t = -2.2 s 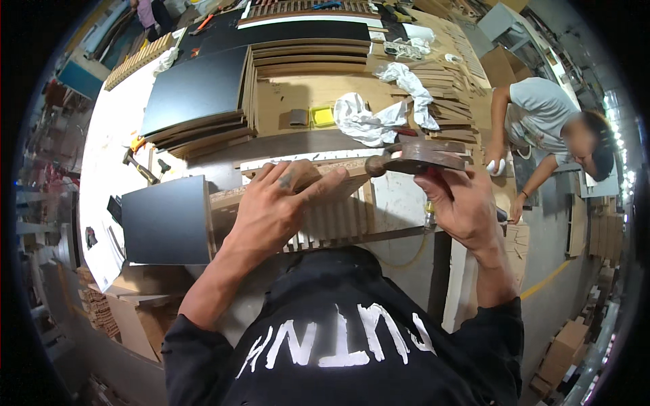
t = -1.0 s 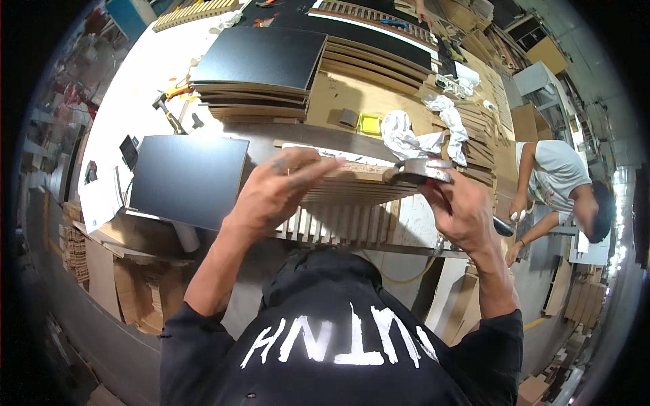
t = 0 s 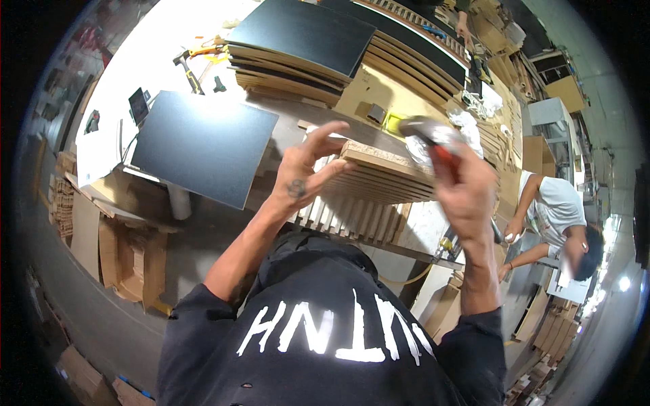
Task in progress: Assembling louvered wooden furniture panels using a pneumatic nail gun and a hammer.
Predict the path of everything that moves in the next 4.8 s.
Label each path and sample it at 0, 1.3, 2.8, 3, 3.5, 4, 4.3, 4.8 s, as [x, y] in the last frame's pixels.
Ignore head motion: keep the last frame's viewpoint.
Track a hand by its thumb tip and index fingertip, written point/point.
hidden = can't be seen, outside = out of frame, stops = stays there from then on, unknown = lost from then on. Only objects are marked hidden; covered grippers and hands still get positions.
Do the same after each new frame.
slatted wooden louver panel: [382, 176] [354, 193] stops
claw hammer with orange and black handle: [444, 156] [435, 218] [424, 205] [429, 218] [417, 220] [417, 215] [414, 215] [417, 226]
left hand: [346, 168]/[343, 127] [336, 171]/[322, 154] [338, 153]/[326, 139] [315, 178]/[311, 165] [329, 182]/[324, 167] [327, 180]/[324, 166] [327, 180]/[322, 166] [325, 188]/[318, 177]
right hand: [439, 161]/[445, 153] [427, 199]/[425, 195] [425, 183]/[419, 187] [429, 204]/[423, 208] [418, 212]/[412, 216] [412, 205]/[408, 210] [411, 206]/[408, 211] [414, 217]/[408, 219]

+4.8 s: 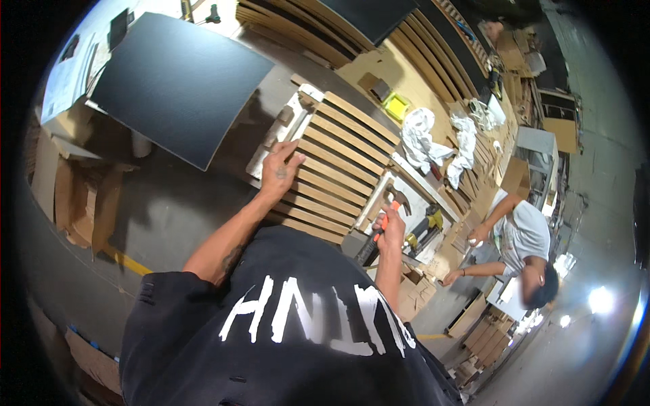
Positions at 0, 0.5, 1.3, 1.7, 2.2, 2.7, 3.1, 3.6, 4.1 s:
claw hammer with orange and black handle: [389, 215] [386, 211] [383, 228] [376, 218] [383, 219] [380, 239] [369, 246] [373, 244] [371, 238]
left hand: [301, 157]/[296, 142] [302, 157]/[298, 143] [275, 176]/[272, 165] [288, 171]/[286, 155] [273, 168]/[276, 153] [254, 206]/[262, 191] [264, 213]/[269, 192] [277, 203]/[277, 176] [270, 208]/[277, 180]
right hand: [388, 205]/[381, 206] [383, 202]/[376, 206] [386, 220]/[378, 221] [379, 213]/[373, 212] [383, 212]/[379, 214] [381, 233]/[372, 234] [370, 241]/[361, 242] [373, 239]/[366, 238] [371, 232]/[366, 234]

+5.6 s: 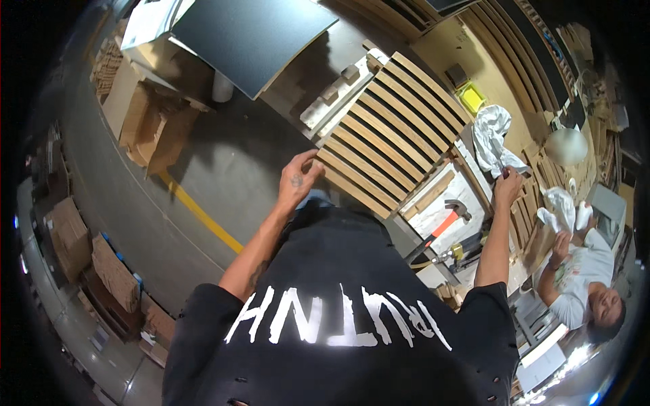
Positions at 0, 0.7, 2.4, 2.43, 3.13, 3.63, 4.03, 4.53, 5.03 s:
thin metal chisel with red handle: [506, 173] [505, 202] [359, 163] [359, 164] [501, 178] [497, 190] [456, 198] [403, 185] [387, 167]
left hand: [321, 166]/[315, 153] [327, 158]/[326, 154] [331, 162]/[328, 159] [331, 161]/[328, 159] [327, 159]/[310, 156] [395, 148]/[396, 126] [347, 151]/[344, 145] [356, 156]/[351, 166] [332, 159]/[314, 153]
right hand: [504, 175]/[509, 170] [502, 207]/[508, 190] [386, 192]/[369, 174] [385, 191]/[368, 173] [488, 185]/[497, 176] [486, 205]/[487, 195] [447, 218]/[439, 203] [411, 213]/[407, 198] [399, 190]/[394, 175]

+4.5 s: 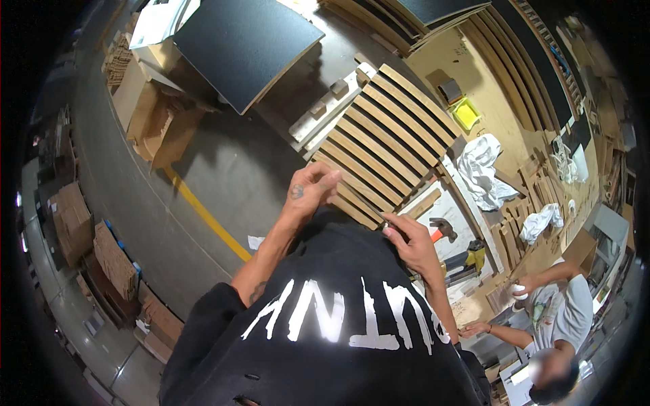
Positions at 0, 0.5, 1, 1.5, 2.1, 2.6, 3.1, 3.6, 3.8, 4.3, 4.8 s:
slatted wooden louver panel: [384, 144] [384, 146] [384, 144] [383, 145] [384, 147] [384, 147] [395, 152] [383, 144] stops
thin metal chisel with red handle: [374, 207] [365, 190] [344, 185] [343, 186] [341, 182] [344, 159] [492, 190] [461, 194] [361, 208] [342, 200] [337, 178]
left hand: [339, 173]/[334, 182] [321, 172]/[305, 165] [322, 177]/[315, 173] [322, 178]/[315, 172] [326, 178]/[317, 171] [326, 177]/[314, 168] [350, 162]/[336, 146] [330, 178]/[324, 164] [345, 195]/[345, 202] [299, 177]/[304, 184] [312, 174]/[305, 172]
right hand: [390, 231]/[388, 216] [382, 207]/[379, 192] [370, 209]/[354, 189] [369, 207]/[351, 187] [366, 203]/[348, 183] [359, 181]/[346, 159] [492, 198]/[495, 185] [464, 222]/[465, 201] [378, 231]/[371, 211] [362, 223]/[351, 205] [359, 197]/[345, 180]

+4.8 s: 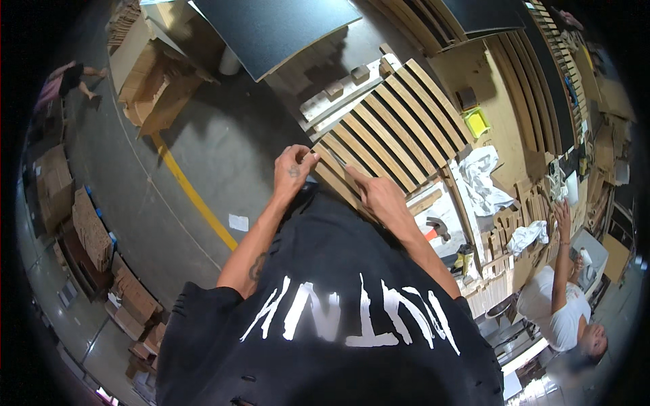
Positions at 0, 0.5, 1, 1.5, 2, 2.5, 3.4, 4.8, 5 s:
slatted wooden louver panel: [394, 138] [393, 137] [393, 138] [394, 139] [392, 140] [388, 139] [386, 139] [452, 225] [422, 191]
claw hammer with orange and black handle: [432, 233] [432, 233] [432, 233] [432, 233] [432, 233] [432, 233] [432, 233] [423, 252] [422, 223]
thin metal chisel with red handle: [342, 164] [340, 162] [341, 163] [343, 164] [341, 164] [466, 178] [483, 228] stops
left hand: [316, 156]/[307, 153] [317, 155]/[308, 155] [317, 156]/[308, 155] [317, 155]/[308, 156] [316, 156]/[308, 157] [285, 154]/[282, 157] [343, 180]/[354, 186] [440, 177]/[474, 216] [390, 83]/[426, 100]
right hand: [363, 187]/[351, 168] [363, 186]/[352, 168] [363, 184]/[350, 167] [364, 184]/[351, 168] [362, 183]/[350, 168] [455, 186]/[467, 169] [459, 132]/[467, 122] [420, 249]/[426, 253] [415, 217]/[422, 220]

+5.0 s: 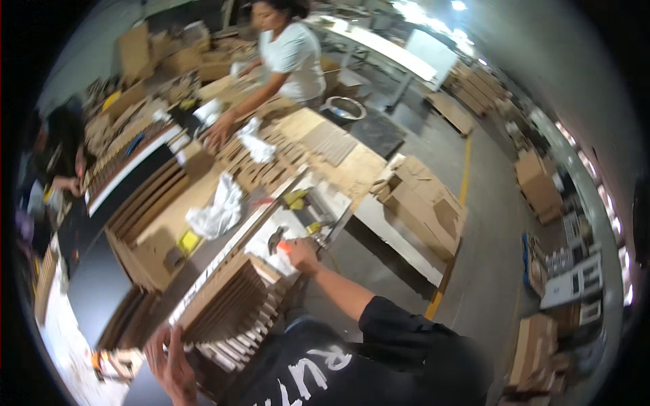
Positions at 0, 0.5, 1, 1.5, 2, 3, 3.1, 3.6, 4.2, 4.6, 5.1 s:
slatted wooden louver panel: [229, 302] [226, 304] [218, 316] [208, 324] [213, 311] [231, 313] [231, 315] [232, 309] [234, 312] stops
claw hammer with orange and black handle: [289, 249] [283, 250] [200, 317] [201, 320] [234, 277] [277, 262] [272, 255] [264, 240] [261, 239] [270, 236] [265, 236]
left hand: [176, 346]/[174, 330] [183, 346]/[175, 334] [196, 338]/[187, 324] [198, 335]/[185, 322] [193, 335]/[186, 319] [216, 320]/[206, 324] [205, 312]/[193, 315] [196, 304]/[183, 299] stops
right hand: [289, 254]/[290, 246] [278, 251]/[276, 252] [210, 328]/[209, 310] [215, 327]/[205, 316] [231, 288]/[238, 273] [264, 260]/[269, 262] [260, 248]/[266, 254] [252, 232]/[253, 236] [250, 232]/[252, 237] [254, 227]/[254, 231] [252, 227]/[253, 234]

